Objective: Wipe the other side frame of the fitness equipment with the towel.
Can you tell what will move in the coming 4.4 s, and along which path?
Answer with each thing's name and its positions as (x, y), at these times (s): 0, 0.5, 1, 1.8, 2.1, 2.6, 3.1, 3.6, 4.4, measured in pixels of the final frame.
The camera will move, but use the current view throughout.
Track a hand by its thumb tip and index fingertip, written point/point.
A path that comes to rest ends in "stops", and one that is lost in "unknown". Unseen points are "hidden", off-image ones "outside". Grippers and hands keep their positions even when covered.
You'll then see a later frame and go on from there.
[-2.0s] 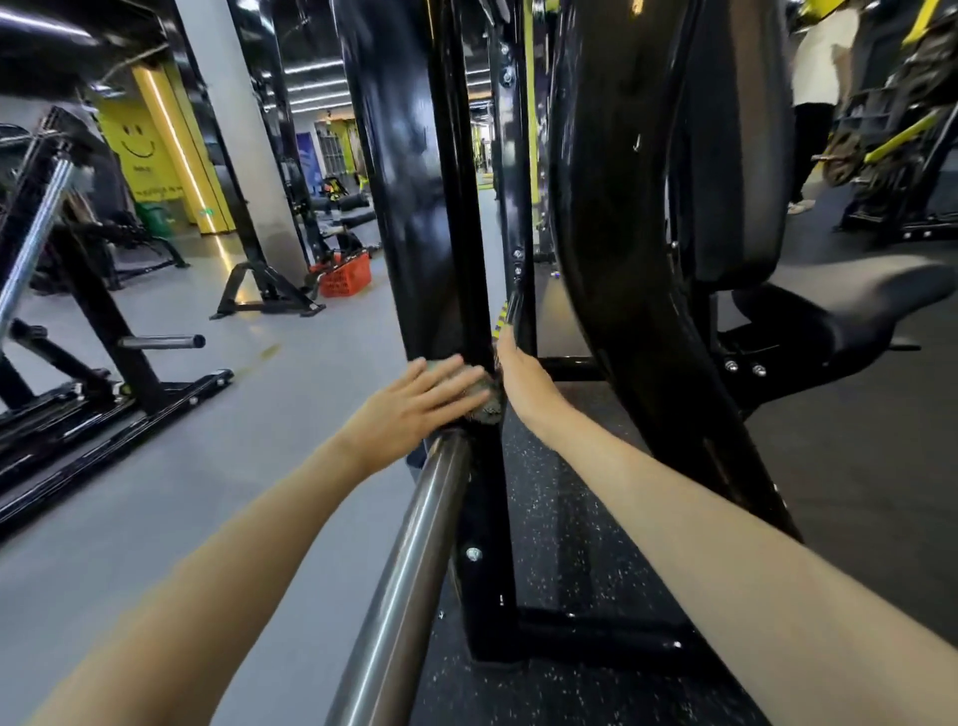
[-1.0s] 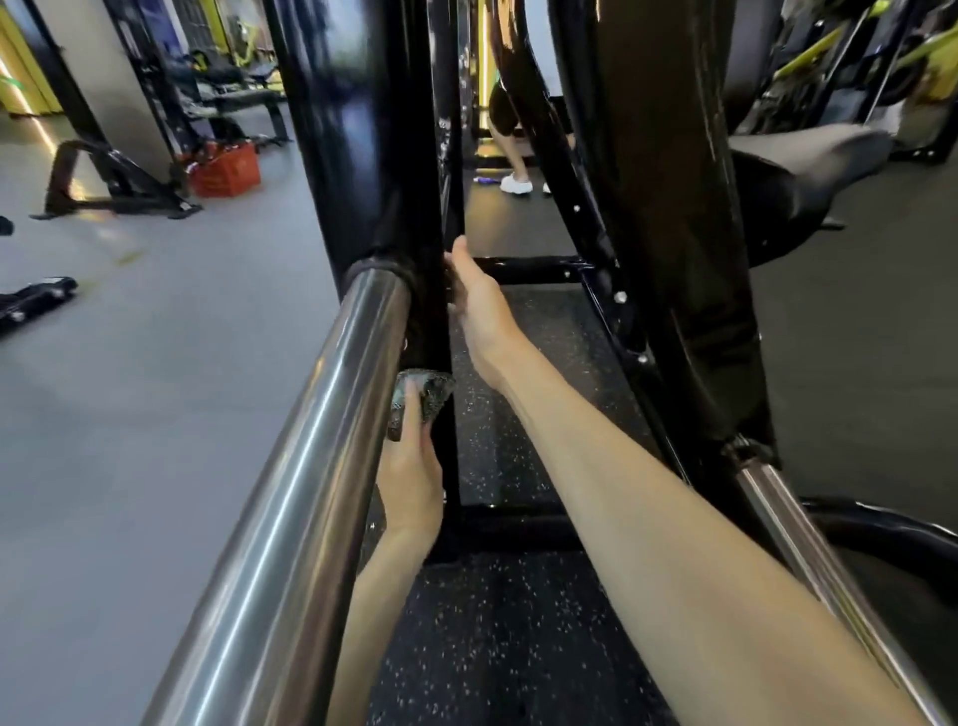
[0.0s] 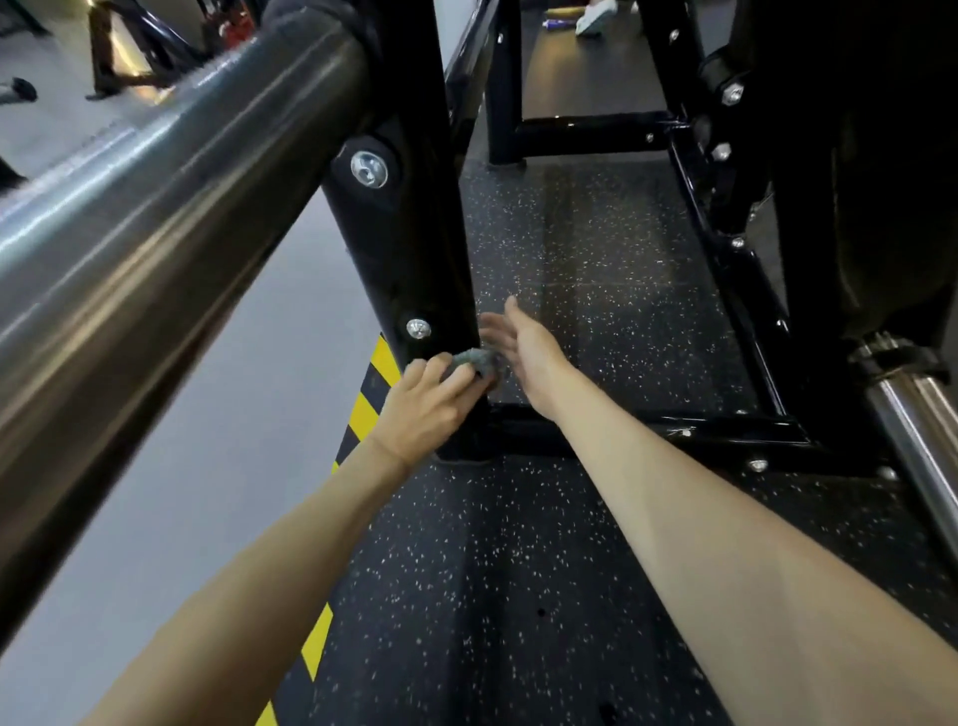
gray-green towel: (473, 365) (459, 377) (487, 404) (478, 401) (483, 406) (471, 398) (472, 335) (393, 318) (427, 390)
left hand: (464, 380)/(489, 361) (438, 376)/(452, 371) (470, 417)/(484, 408) (457, 415)/(467, 400) (468, 412)/(479, 399) (444, 415)/(453, 400) (445, 367)/(455, 331) (386, 331)/(374, 311) (419, 405)/(409, 395)
right hand: (505, 300)/(473, 323) (488, 359)/(469, 369) (498, 347)/(472, 371) (498, 345)/(474, 371) (504, 343)/(472, 370) (504, 340)/(469, 372) (516, 326)/(481, 353) (476, 321)/(443, 336) (472, 309)/(448, 338)

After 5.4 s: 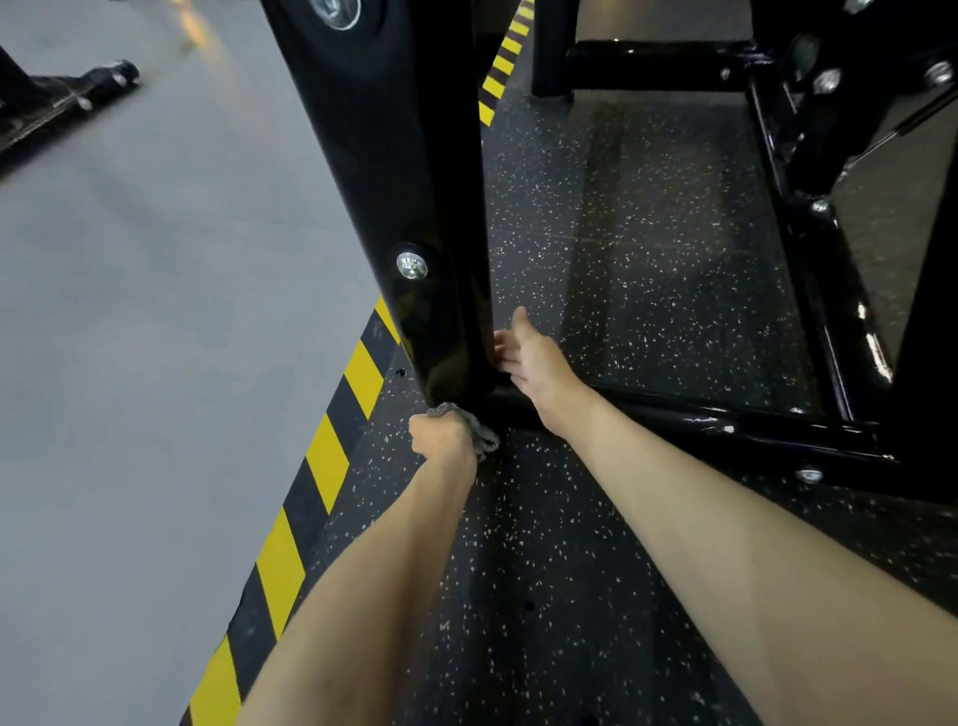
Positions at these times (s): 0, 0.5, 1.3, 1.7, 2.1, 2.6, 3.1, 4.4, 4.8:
gray-green towel: (469, 428) (475, 361) (503, 234) (526, 132) (643, 148) hidden hidden hidden hidden
left hand: (446, 409)/(446, 414) (461, 382)/(465, 350) (535, 282)/(531, 255) (538, 212)/(521, 132) (619, 184)/(639, 131) unknown
right hand: (514, 309)/(480, 345) (496, 295)/(482, 329) (580, 264)/(533, 286) (567, 152)/(496, 172) (668, 136)/(635, 158) unknown

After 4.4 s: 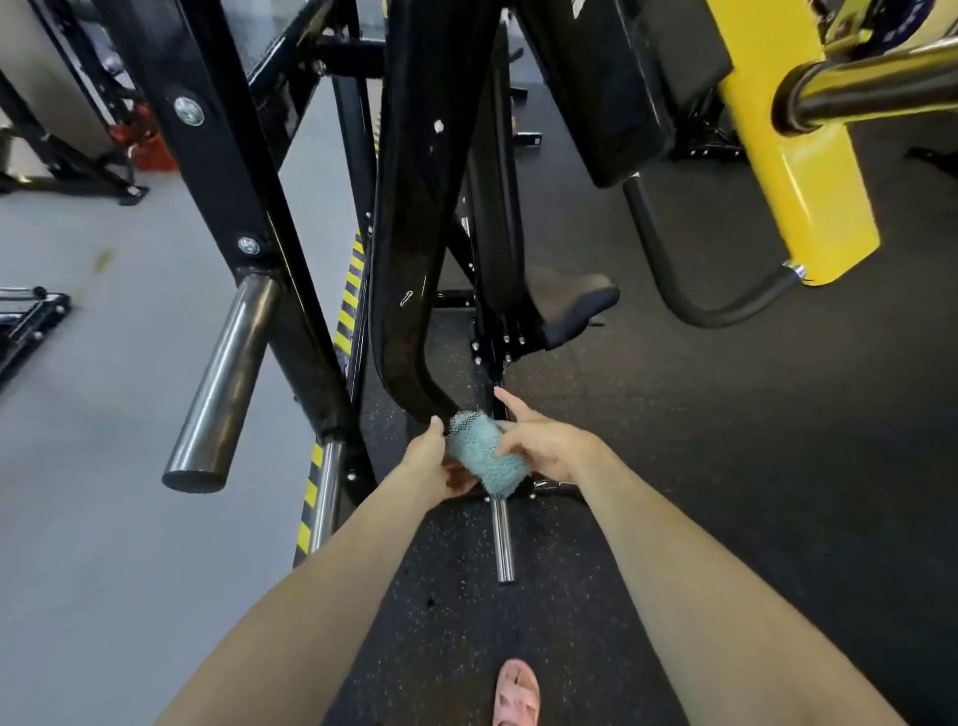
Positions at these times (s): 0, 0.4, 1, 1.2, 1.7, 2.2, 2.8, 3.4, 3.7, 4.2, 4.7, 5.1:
gray-green towel: (485, 452) (479, 417) (491, 389) (477, 384) (469, 366) (440, 293) outside outside outside outside outside outside
left hand: (440, 413)/(468, 438) (481, 411)/(498, 407) (489, 398)/(487, 395) (473, 384)/(475, 378) (469, 361)/(474, 351) (450, 289)/(434, 294) outside outside outside outside outside outside
right hand: (498, 456)/(490, 393) (510, 393)/(497, 376) (515, 379)/(493, 366) (524, 364)/(499, 338) (483, 354)/(467, 336) (477, 299)/(470, 283) (486, 59)/(505, 57) (471, 126)/(465, 72) (474, 133)/(462, 72) (478, 133)/(460, 84) (477, 139)/(460, 90) (482, 151)/(455, 99)

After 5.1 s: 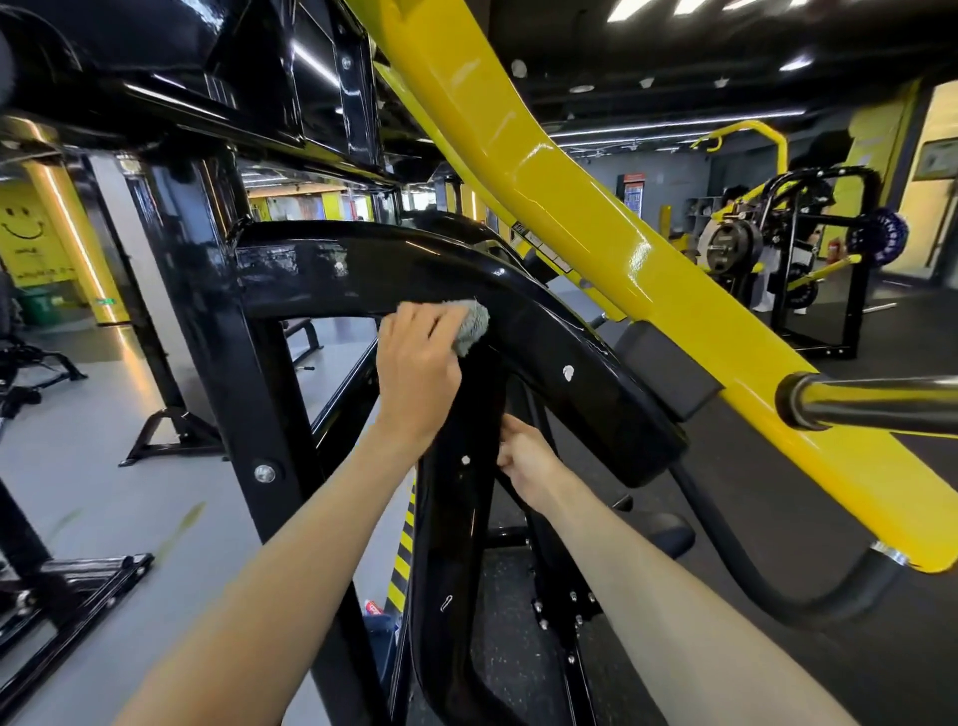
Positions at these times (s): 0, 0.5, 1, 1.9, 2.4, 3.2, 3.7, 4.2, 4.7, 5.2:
gray-green towel: (465, 325) (454, 332) (483, 384) (469, 431) (464, 470) (467, 445) (482, 463) (411, 399) (406, 493) (411, 493)
left hand: (437, 338)/(457, 316) (434, 359)/(451, 324) (463, 376)/(479, 366) (446, 427)/(466, 413) (444, 461)/(460, 455) (444, 443)/(467, 429) (467, 461)/(486, 450) (411, 418)/(406, 390) (407, 492)/(416, 480) (413, 503)/(404, 477)
right hand: (506, 469)/(481, 423) (500, 475)/(470, 428) (505, 468)/(479, 428) (493, 437)/(465, 441) (493, 443)/(467, 450) (497, 447)/(471, 451) (501, 455)/(477, 460) (497, 438)/(471, 449) (496, 446)/(477, 463) (488, 478)/(470, 485)

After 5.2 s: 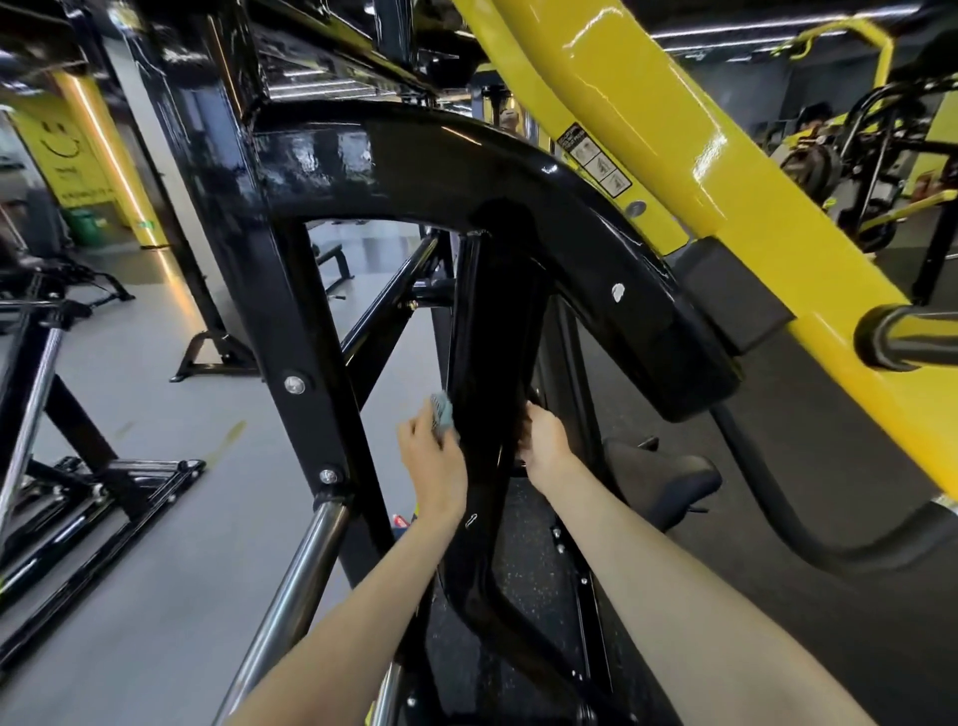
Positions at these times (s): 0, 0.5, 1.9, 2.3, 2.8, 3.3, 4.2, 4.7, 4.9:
gray-green towel: (440, 415) (488, 381) (497, 472) (474, 503) (469, 535) (474, 521) (468, 530) (448, 542) (454, 493)
left hand: (442, 424)/(433, 398) (470, 393)/(493, 373) (482, 461)/(504, 455) (461, 493)/(477, 493) (467, 550)/(457, 529) (478, 537)/(464, 518) (473, 534)/(464, 523) (451, 545)/(442, 552) (451, 494)/(440, 500)
right hand: (519, 405)/(500, 411) (521, 406)/(499, 411) (525, 509)/(507, 508) (512, 524)/(494, 505) (516, 537)/(485, 514) (506, 531)/(482, 510) (503, 529)/(481, 515) (502, 516)/(482, 492) (501, 493)/(484, 475)

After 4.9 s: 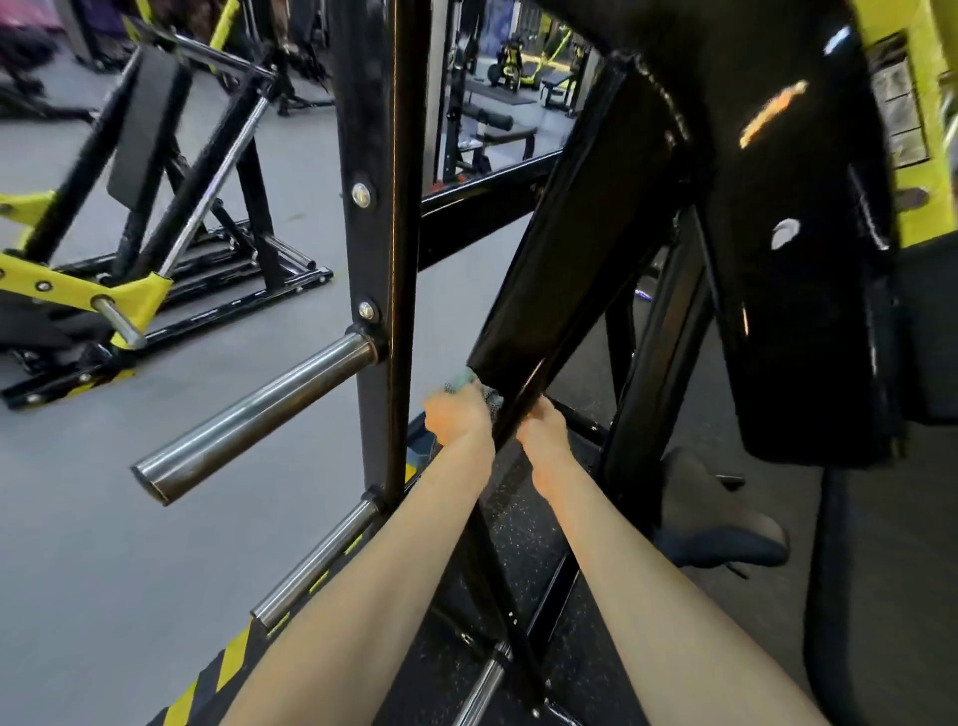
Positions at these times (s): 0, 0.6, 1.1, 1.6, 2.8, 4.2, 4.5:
gray-green towel: (472, 389) (605, 246) (456, 409) (437, 428) (430, 405) (417, 447) (429, 461)
left hand: (466, 388)/(456, 388) (575, 269)/(601, 227) (462, 404)/(457, 394) (429, 417)/(436, 408) (385, 402)/(415, 387) (376, 434)/(403, 422) (376, 445)/(402, 444)
right hand: (518, 417)/(514, 392) (550, 391)/(540, 353) (477, 442)/(465, 404) (459, 421)/(461, 401) (450, 408)/(441, 402) (446, 446)/(449, 429) (471, 433)/(468, 428)

